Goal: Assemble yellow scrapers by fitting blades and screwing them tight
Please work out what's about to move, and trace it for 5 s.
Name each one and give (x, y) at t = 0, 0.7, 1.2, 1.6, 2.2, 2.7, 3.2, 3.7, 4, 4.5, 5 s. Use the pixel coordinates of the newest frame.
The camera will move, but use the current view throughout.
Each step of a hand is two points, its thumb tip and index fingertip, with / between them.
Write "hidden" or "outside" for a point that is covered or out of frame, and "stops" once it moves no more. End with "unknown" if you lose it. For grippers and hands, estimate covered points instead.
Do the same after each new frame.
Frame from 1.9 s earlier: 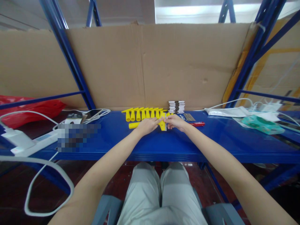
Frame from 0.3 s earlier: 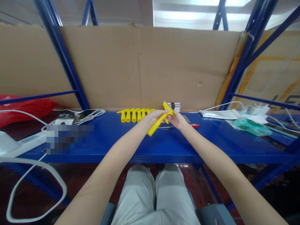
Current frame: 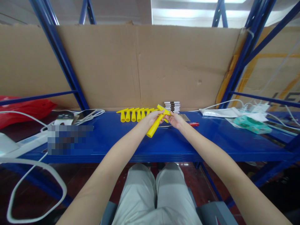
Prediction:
yellow scraper handle: (157, 122) (146, 123) (146, 125) (145, 125) (145, 124) (145, 125) (145, 125) (144, 124) (144, 124) (144, 124) (150, 120)
flat yellow clamp plate: (164, 111) (160, 119) (159, 121) (160, 120) (159, 122) (159, 122) (159, 121) (158, 117) (157, 117) (157, 117) (160, 113)
left hand: (164, 111)/(167, 113) (156, 123)/(159, 117) (156, 124)/(158, 119) (156, 124)/(158, 119) (155, 122)/(157, 118) (155, 123)/(157, 118) (155, 122)/(156, 117) (153, 119)/(154, 114) (153, 119)/(154, 114) (154, 119)/(155, 114) (152, 120)/(160, 113)
right hand: (170, 112)/(168, 110) (170, 114)/(170, 110) (171, 117)/(169, 112) (168, 117)/(168, 113) (159, 122)/(161, 118) (160, 122)/(160, 119) (160, 121)/(159, 119) (160, 120)/(159, 120) (160, 121)/(160, 120) (160, 121)/(159, 120) (162, 119)/(163, 118)

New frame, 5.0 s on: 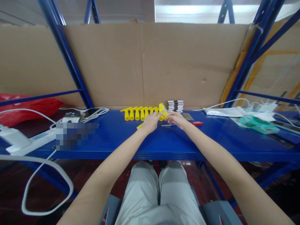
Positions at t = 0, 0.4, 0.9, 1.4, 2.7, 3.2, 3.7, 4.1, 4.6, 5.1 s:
yellow scraper handle: (154, 119) (157, 117) (157, 118) (143, 111) (152, 128) stops
flat yellow clamp plate: (164, 112) (164, 111) (164, 112) (144, 99) (162, 117) (162, 116) (164, 115) stops
left hand: (156, 119)/(163, 111) (155, 120)/(165, 115) (154, 121)/(165, 115) (148, 107)/(146, 94) (160, 125)/(161, 113) stops
right hand: (165, 117)/(166, 117) (166, 117)/(167, 117) (166, 117)/(167, 117) (184, 112)/(181, 111) (186, 120)/(184, 121) (182, 115)/(180, 116) (166, 114)/(165, 114) (166, 114)/(167, 116) (163, 114)/(168, 113) (164, 113)/(168, 113)

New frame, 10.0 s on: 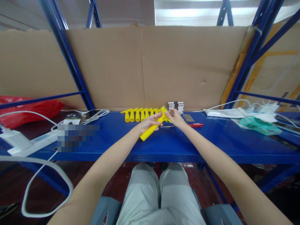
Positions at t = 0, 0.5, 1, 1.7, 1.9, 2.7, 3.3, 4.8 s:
yellow scraper handle: (154, 126) (148, 121) (147, 120) (149, 122) stops
red-handled screwdriver: (189, 126) (189, 126) (184, 126) (187, 113) (186, 109) (178, 99) (175, 105) (175, 109)
metal scraper blade: (166, 109) (156, 104) (155, 105) hidden hidden hidden hidden hidden
flat yellow clamp plate: (165, 113) (155, 107) (154, 107) (156, 111) stops
left hand: (160, 123)/(165, 111) (153, 115)/(153, 102) (152, 115)/(150, 103) (154, 117)/(153, 106) stops
right hand: (164, 112)/(167, 109) (183, 124)/(182, 120) (190, 128)/(188, 126) (193, 115)/(190, 113) (192, 111)/(189, 109) (186, 102)/(181, 100) (184, 106)/(179, 104) (183, 108)/(180, 107)

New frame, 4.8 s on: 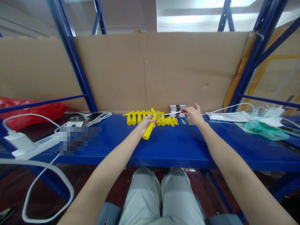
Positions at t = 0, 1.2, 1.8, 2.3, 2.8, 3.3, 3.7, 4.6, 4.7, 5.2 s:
yellow scraper handle: (150, 126) (145, 134) (145, 133) (153, 126) (153, 130) (160, 129) (162, 125) (162, 126) (162, 125) (166, 123)
red-handled screwdriver: (177, 112) (175, 115) (181, 116) (182, 128) (195, 128) stops
flat yellow clamp plate: (155, 114) (149, 118) (150, 118) (163, 113) (163, 116) (170, 120) (169, 119) (169, 121) (169, 121) (172, 119)
left hand: (155, 121)/(154, 110) (151, 127)/(147, 114) (152, 126)/(148, 112) (161, 124)/(165, 110) (161, 126)/(164, 113) (161, 127)/(170, 119) (160, 128)/(170, 121) (159, 130)/(169, 123) (158, 130)/(169, 123) (161, 128)/(171, 121)
right hand: (185, 112)/(182, 110) (181, 115)/(179, 115) (187, 119)/(185, 118) (189, 130)/(187, 129) (172, 116)/(174, 118) (170, 121)/(167, 121) (172, 118)/(169, 118) (171, 121)/(168, 121) (171, 121)/(169, 121) (173, 119)/(171, 118)

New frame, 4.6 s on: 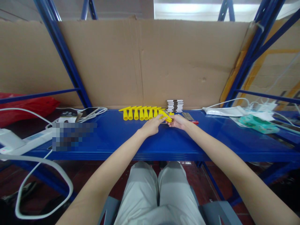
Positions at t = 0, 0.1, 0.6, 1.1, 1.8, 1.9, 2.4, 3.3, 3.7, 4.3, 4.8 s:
yellow scraper handle: (159, 121) (159, 120) (162, 118) (172, 115) (164, 115) (163, 115) (154, 123) (146, 112) (154, 116) (158, 120) (158, 120)
metal scraper blade: hidden hidden hidden hidden (176, 108) (174, 112) (168, 115) (170, 124) (175, 117) (170, 116) (169, 115)
flat yellow clamp plate: (166, 116) (166, 116) (169, 114) (177, 111) (170, 113) (169, 113) (168, 122) (169, 128) stops
left hand: (156, 125)/(166, 118) (155, 125)/(166, 118) (158, 123)/(168, 116) (169, 119)/(178, 112) (159, 120)/(170, 114) (157, 121)/(169, 115) (156, 123)/(166, 119) (145, 117)/(150, 111) (152, 120)/(157, 116) (160, 122)/(167, 119) (159, 120)/(166, 117)
right hand: (168, 116)/(165, 116) (168, 116)/(166, 116) (170, 114)/(168, 113) (180, 112)/(177, 109) (173, 113)/(176, 113) (169, 114)/(174, 115) (167, 119)/(168, 121) (168, 126)/(174, 126) (170, 114)/(173, 116) (167, 112)/(171, 116) (167, 111)/(171, 115)

